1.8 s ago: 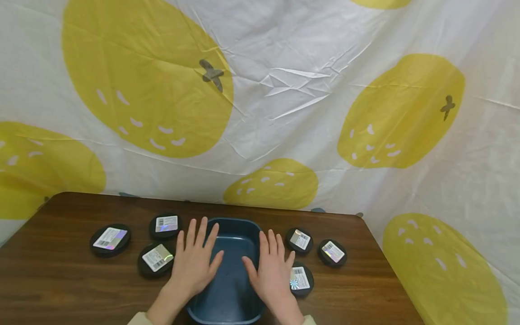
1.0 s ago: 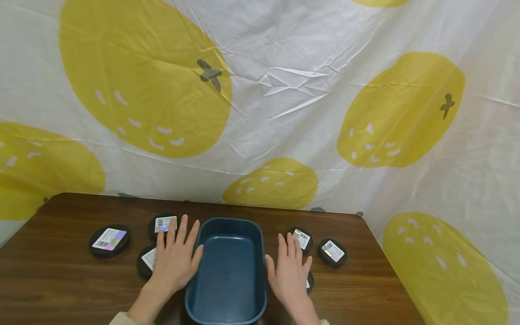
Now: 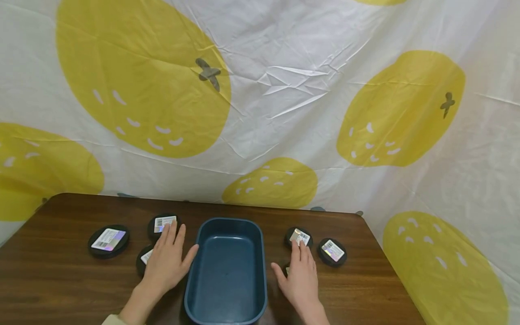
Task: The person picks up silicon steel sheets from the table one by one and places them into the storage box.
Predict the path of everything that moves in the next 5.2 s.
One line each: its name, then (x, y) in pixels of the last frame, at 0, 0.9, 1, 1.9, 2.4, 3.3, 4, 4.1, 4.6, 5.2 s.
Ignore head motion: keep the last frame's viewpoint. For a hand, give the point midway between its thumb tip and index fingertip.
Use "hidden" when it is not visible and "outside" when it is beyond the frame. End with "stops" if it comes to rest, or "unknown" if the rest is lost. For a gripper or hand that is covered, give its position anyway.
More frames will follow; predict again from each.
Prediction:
black round silicon steel sheet with label: (300, 279) (300, 279) (300, 279) (296, 277) (297, 277) (297, 277) (300, 268) (301, 267) (304, 256) (304, 249)
left hand: (192, 230) (191, 232) (191, 233) (196, 241) (198, 245) stops
right hand: (279, 245) (283, 255) (283, 257) (290, 265) (290, 268) (289, 270) (294, 261) (294, 260) (297, 251) (297, 244)

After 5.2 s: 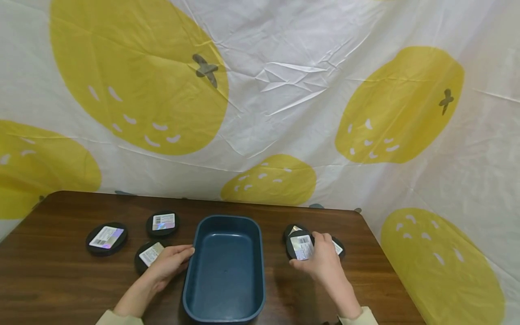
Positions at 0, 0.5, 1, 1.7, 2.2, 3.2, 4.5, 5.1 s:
black round silicon steel sheet with label: (301, 246) (299, 243) (294, 238) (283, 237) (275, 237) (250, 243) (230, 259) (225, 267)
right hand: (296, 241) (294, 237) (289, 233) (278, 231) (271, 232) (247, 239) (229, 252) (224, 261)

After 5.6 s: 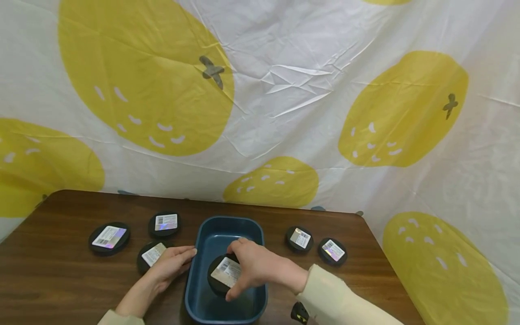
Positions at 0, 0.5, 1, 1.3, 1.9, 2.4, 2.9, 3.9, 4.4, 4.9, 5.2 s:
black round silicon steel sheet with label: (227, 274) (227, 278) (227, 287) (226, 292) (226, 295) (229, 298) stops
right hand: (227, 267) (227, 270) (226, 279) (226, 283) (224, 286) (228, 289) (228, 291) (229, 293) (230, 291) (229, 289) (227, 282)

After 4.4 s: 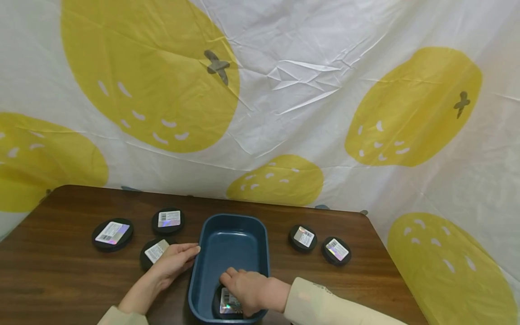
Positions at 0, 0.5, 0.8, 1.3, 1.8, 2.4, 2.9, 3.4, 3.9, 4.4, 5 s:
right hand: (233, 289) (232, 287) (231, 280) (236, 270) (243, 259) (256, 247) (264, 240) (270, 237) (276, 234) (281, 233) (287, 233)

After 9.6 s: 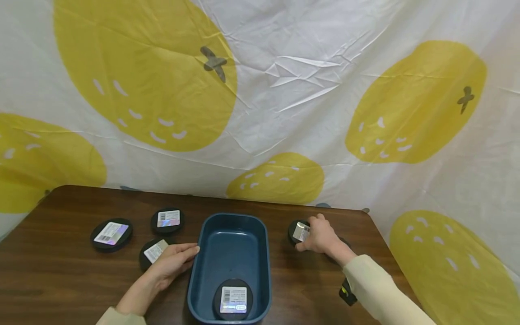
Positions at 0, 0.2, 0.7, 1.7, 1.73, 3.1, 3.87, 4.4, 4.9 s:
black round silicon steel sheet with label: (302, 233) (301, 232) (296, 232) (287, 238) (287, 238) (272, 244) (265, 249) (260, 257) (254, 265)
right hand: (296, 229) (294, 228) (291, 227) (283, 234) (282, 234) (269, 239) (262, 245) (258, 251) (252, 259)

